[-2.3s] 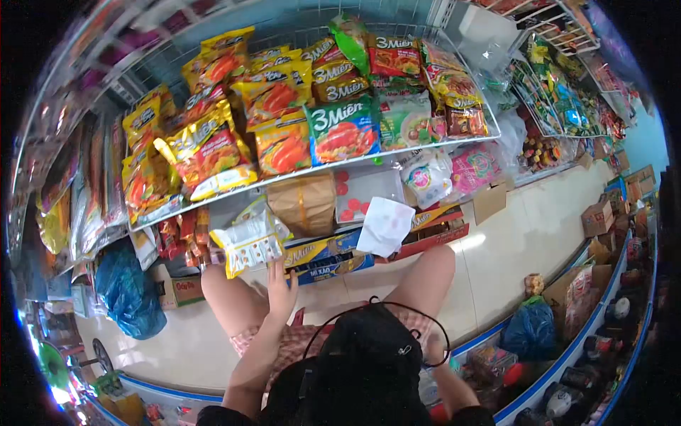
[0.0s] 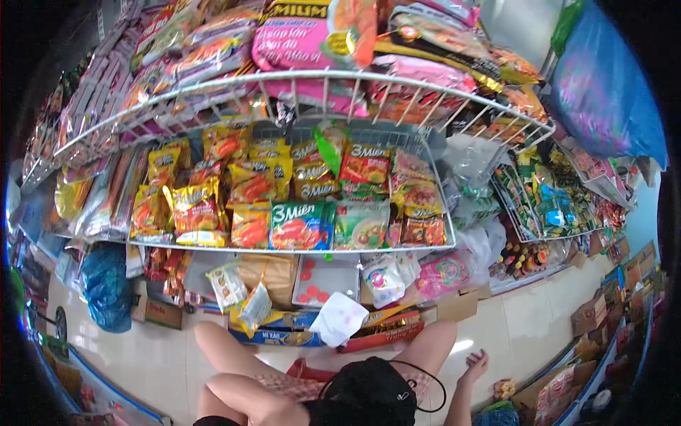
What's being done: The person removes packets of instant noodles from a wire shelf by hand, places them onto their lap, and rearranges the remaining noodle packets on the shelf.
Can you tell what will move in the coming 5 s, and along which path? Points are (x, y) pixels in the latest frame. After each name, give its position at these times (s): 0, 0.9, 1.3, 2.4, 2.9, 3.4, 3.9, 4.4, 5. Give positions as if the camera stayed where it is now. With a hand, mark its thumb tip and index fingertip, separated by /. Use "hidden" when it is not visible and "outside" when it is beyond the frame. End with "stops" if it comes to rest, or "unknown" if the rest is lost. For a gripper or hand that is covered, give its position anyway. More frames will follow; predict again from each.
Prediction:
red and yellow A-One noodle packet: (416, 195) (416, 207) (386, 219) (370, 222) (364, 223) (364, 223) (364, 223) (364, 223) (347, 279)
left hand: outside (404, 204)/(395, 200) (374, 236)/(361, 220) (351, 232)/(344, 218) (414, 221)/(403, 203) (434, 213)/(425, 193) (353, 209)/(346, 198) (346, 217)/(341, 206) (348, 220)/(341, 206)
right hand: (489, 343)/(485, 339) (440, 199)/(438, 200) (416, 221)/(415, 210) (388, 225)/(394, 215) (423, 224)/(438, 209) (439, 216)/(443, 206) (389, 215)/(395, 202) (384, 218)/(392, 205) (385, 219)/(391, 207)

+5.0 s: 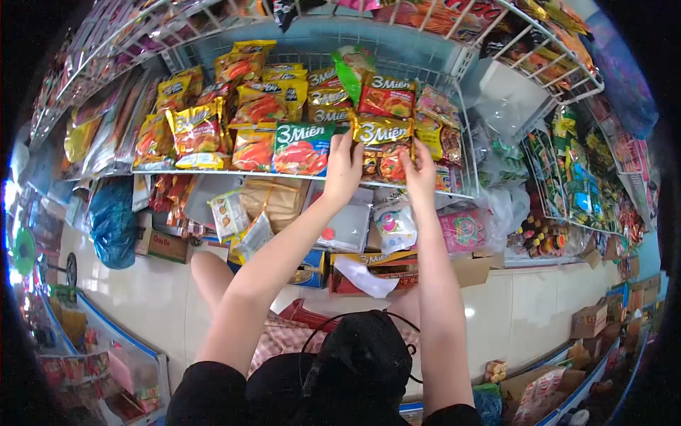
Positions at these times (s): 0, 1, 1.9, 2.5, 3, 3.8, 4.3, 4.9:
left hand: (360, 146)/(353, 130) (313, 224)/(309, 218) (369, 159)/(354, 137) (390, 195)/(381, 161) (323, 236)/(316, 217) (376, 166)/(362, 141) (379, 158)/(351, 134) (367, 141)/(362, 103)
right hand: (403, 152)/(412, 140) (343, 233)/(349, 223) (410, 161)/(415, 166) (436, 201)/(441, 190) (355, 232)/(359, 229) (410, 148)/(415, 148) (399, 154)/(408, 156) (424, 146)/(444, 121)

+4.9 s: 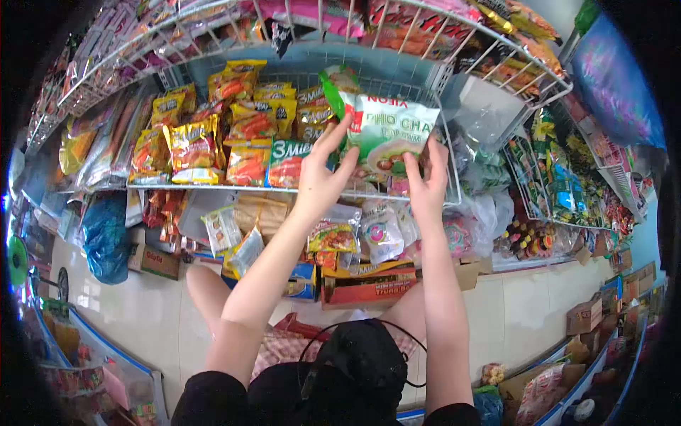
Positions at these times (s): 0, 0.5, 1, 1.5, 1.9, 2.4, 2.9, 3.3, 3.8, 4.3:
left hand: (354, 154)/(348, 120) (298, 252)/(293, 233) (309, 243)/(302, 223) (387, 182)/(384, 177) (401, 183)/(394, 186) (401, 171)/(390, 165) (338, 219)/(332, 202) (262, 280)/(257, 275) (264, 294)/(259, 290) (270, 288)/(265, 286)
right hand: (406, 157)/(423, 133) (336, 245)/(340, 227) (332, 234)/(340, 225) (429, 176)/(432, 177) (418, 182)/(432, 182) (427, 169)/(431, 167) (389, 212)/(390, 193) (308, 266)/(298, 254) (295, 281)/(284, 275) (301, 286)/(294, 279)

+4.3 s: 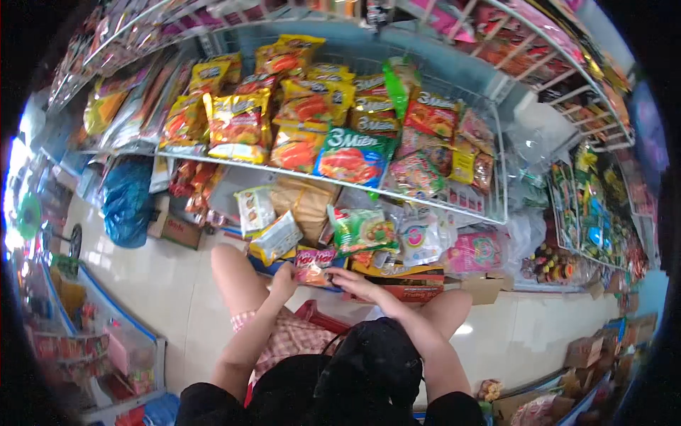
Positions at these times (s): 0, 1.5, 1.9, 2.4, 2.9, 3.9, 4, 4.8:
left hand: (298, 276)/(293, 273) (413, 171)/(405, 163) (429, 162)/(426, 136) (292, 262)/(284, 236) (296, 263)/(293, 245) unknown
right hand: (333, 281)/(326, 271) (432, 189)/(440, 201) (447, 184)/(453, 183) (331, 268)/(329, 245) (318, 272)/(321, 261) (558, 349)/(566, 227) (550, 338)/(555, 215) (467, 141)/(466, 136)

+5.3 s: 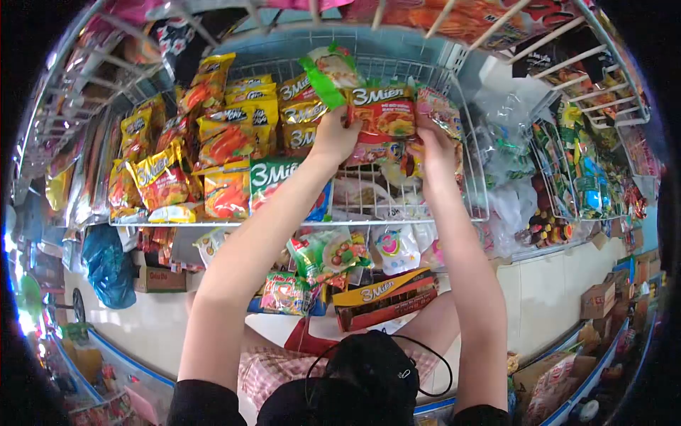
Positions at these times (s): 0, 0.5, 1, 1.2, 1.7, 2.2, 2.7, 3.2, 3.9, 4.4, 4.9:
left hand: (359, 121)/(350, 108) (251, 296)/(234, 277) (252, 303)/(246, 290) (258, 298)/(248, 283) (383, 178)/(382, 152) (430, 121)/(416, 113) (343, 213)/(329, 179) (247, 303)/(238, 288) (377, 214)/(373, 181) (425, 179)/(403, 159) (412, 171)/(401, 159)
right hand: (423, 129)/(418, 121) (325, 295)/(312, 277) (280, 309)/(288, 288) (286, 308)/(285, 286) (462, 154)/(456, 148) (463, 135)/(463, 127) (422, 229)/(419, 198) (285, 317)/(280, 285) (456, 171)/(455, 162) (444, 180)/(462, 164) (451, 174)/(447, 172)

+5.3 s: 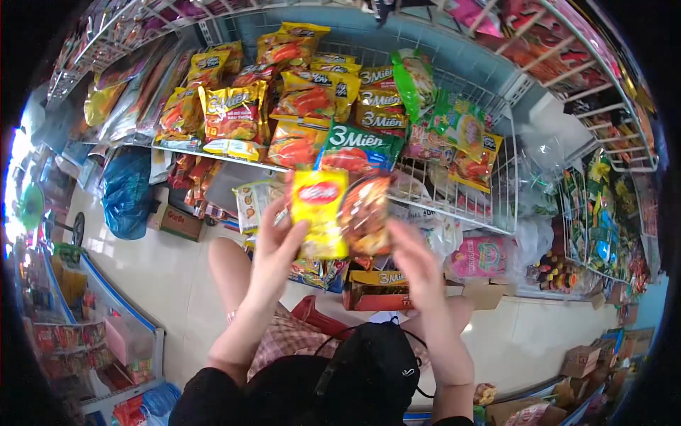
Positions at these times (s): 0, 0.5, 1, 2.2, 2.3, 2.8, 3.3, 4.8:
left hand: (306, 224)/(290, 197) (275, 235)/(271, 223) (389, 177)/(393, 154) (453, 136)/(435, 113) (451, 138)/(436, 119) (292, 235)/(286, 221) (288, 216)/(281, 198) (440, 161)/(432, 128)
right hand: (397, 254)/(391, 224) (313, 248)/(314, 236) (480, 172)/(481, 160) (495, 168)/(491, 164) (496, 175)/(491, 168) (350, 260)/(355, 255) (429, 221)/(421, 214) (481, 193)/(492, 172)

